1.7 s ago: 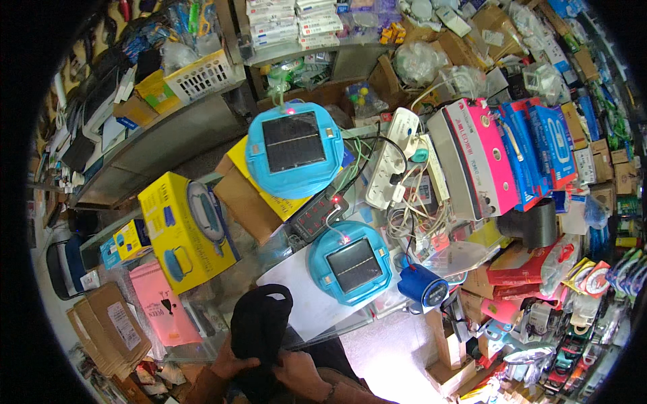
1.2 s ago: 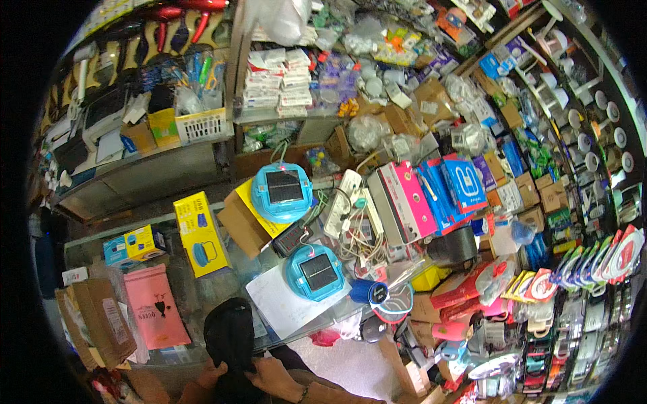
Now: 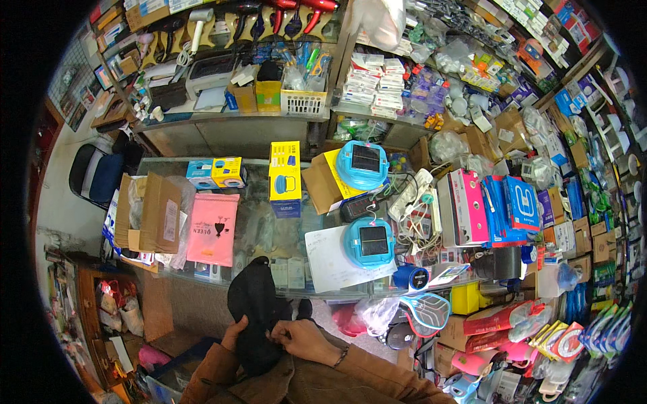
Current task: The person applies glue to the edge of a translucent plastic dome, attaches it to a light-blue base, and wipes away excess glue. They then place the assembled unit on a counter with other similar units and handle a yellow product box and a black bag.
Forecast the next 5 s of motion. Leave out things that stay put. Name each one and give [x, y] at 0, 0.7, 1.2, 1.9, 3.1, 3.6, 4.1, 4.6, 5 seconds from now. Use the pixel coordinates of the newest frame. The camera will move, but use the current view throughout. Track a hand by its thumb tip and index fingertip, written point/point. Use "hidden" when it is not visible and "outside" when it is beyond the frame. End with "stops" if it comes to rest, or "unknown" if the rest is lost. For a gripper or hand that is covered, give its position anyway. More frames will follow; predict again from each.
black fabric bag: [254, 313] [256, 305] [250, 303] [248, 306] [251, 302] [254, 299] stops
left hand: [244, 314]/[261, 313] [248, 307]/[261, 310] [241, 303]/[255, 307] [240, 305]/[254, 312] [242, 300]/[257, 307] [246, 300]/[258, 304] stops
right hand: [280, 336]/[275, 336] [280, 329]/[281, 333] [273, 328]/[272, 330] [271, 329]/[269, 332] [270, 328]/[271, 332] [271, 325]/[271, 329] stops

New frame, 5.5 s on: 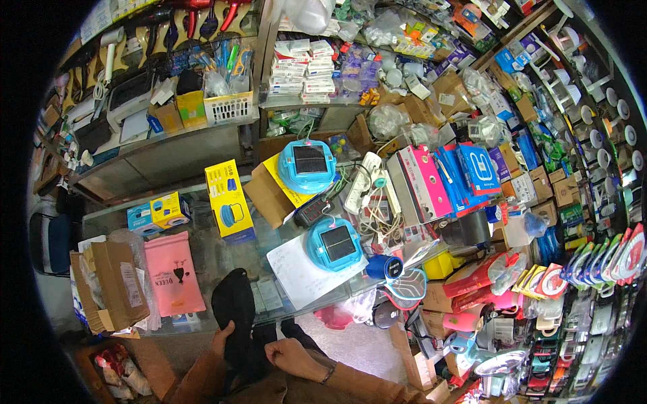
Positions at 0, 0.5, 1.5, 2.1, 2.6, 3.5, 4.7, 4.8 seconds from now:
black fabric bag: [237, 321] [236, 296] [215, 340] [152, 385] outside hidden hidden hidden
left hand: [231, 320]/[242, 324] [230, 296]/[242, 300] [219, 353]/[227, 339] [157, 392]/[167, 381] outside/[135, 403] unknown
right hand: [274, 356]/[273, 359] [275, 358]/[275, 359] [219, 320]/[213, 314] [135, 375]/[143, 371] [116, 403]/[125, 400] unknown

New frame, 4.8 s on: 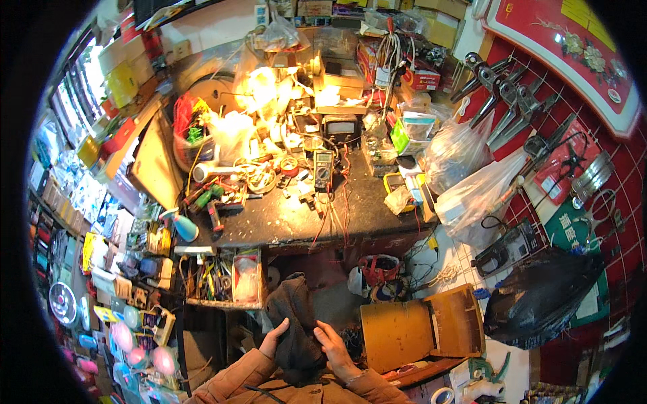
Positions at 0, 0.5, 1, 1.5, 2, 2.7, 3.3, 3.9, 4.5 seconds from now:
black fabric bag: [294, 326] [335, 235] [366, 201] [361, 193] stops
small white glue tube: hidden [307, 199] [307, 199] [307, 199] [307, 193] [335, 190] [318, 188] [315, 190] [321, 191]
left hand: [285, 317]/[302, 325] [336, 232]/[344, 243] [366, 203]/[368, 212] [321, 224]/[322, 223] [293, 183]/[292, 181] [311, 186]/[309, 183] [302, 192]/[300, 190] [305, 195]/[305, 191] [306, 195]/[307, 189]
right hand: [316, 325]/[316, 319] [360, 262]/[352, 264] [377, 229]/[382, 232] [312, 187]/[315, 182] [307, 196]/[312, 194] [333, 190]/[334, 192] [316, 192]/[313, 187] [315, 194]/[313, 187] [315, 193]/[315, 194]

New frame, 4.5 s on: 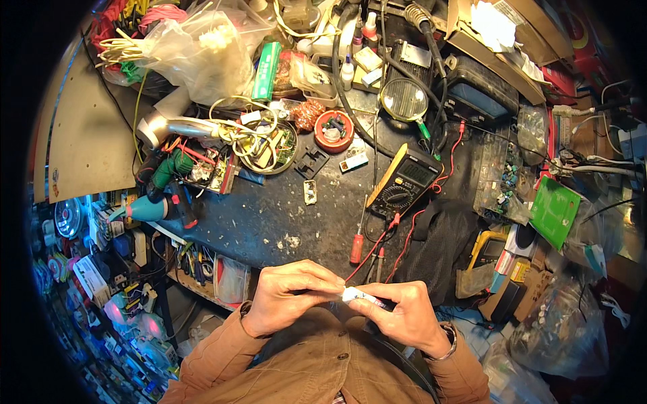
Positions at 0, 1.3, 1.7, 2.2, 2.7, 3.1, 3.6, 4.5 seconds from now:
small white glue tube: [366, 297] [361, 289] [363, 293] [363, 294] [362, 292] [418, 199] [401, 97] [338, 65]
left hand: [332, 299]/[340, 287] [340, 291]/[344, 275] [344, 292]/[344, 283] [344, 288]/[337, 285] [341, 287]/[338, 280] [311, 256]/[315, 254] [291, 246]/[280, 242] [297, 245]/[285, 243]
right hand: [351, 302]/[353, 288] [355, 299]/[359, 281] [357, 303]/[360, 286] [356, 303]/[359, 286] [353, 298]/[355, 281] [404, 209]/[403, 196] [403, 87]/[412, 85] [329, 71]/[336, 54]

